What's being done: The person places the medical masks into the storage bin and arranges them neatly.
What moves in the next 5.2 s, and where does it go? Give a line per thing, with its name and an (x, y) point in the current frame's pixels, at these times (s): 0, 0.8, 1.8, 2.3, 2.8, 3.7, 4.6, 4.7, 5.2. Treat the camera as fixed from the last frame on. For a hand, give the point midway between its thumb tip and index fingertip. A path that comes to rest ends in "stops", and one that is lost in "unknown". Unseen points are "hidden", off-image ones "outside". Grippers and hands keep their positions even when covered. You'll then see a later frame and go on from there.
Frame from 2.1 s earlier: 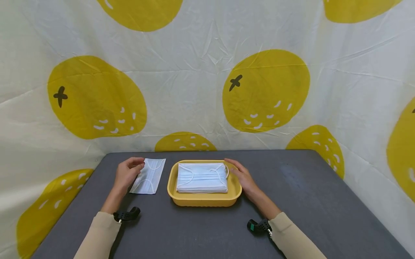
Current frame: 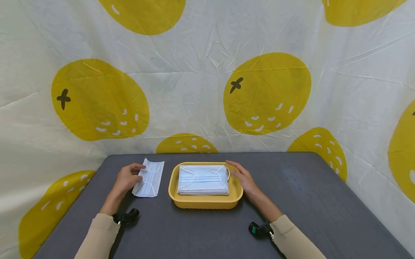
light blue medical mask: (148, 178) (148, 178) (147, 174) (147, 169) (150, 164) (160, 163) (171, 161) (175, 162) (188, 164)
left hand: (145, 174) (146, 174) (147, 172) (147, 166) (149, 161) (159, 159) (171, 158) (174, 158) (189, 159)

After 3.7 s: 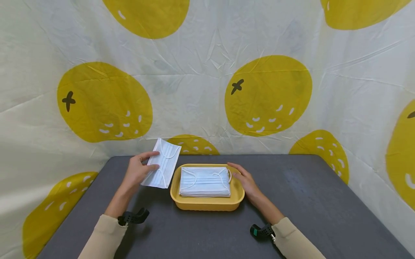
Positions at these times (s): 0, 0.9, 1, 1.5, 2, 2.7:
light blue medical mask: (162, 164) (173, 162) (177, 163) (190, 165) (198, 165) (205, 175)
left hand: (161, 160) (173, 159) (176, 159) (190, 160) (200, 160) (209, 170)

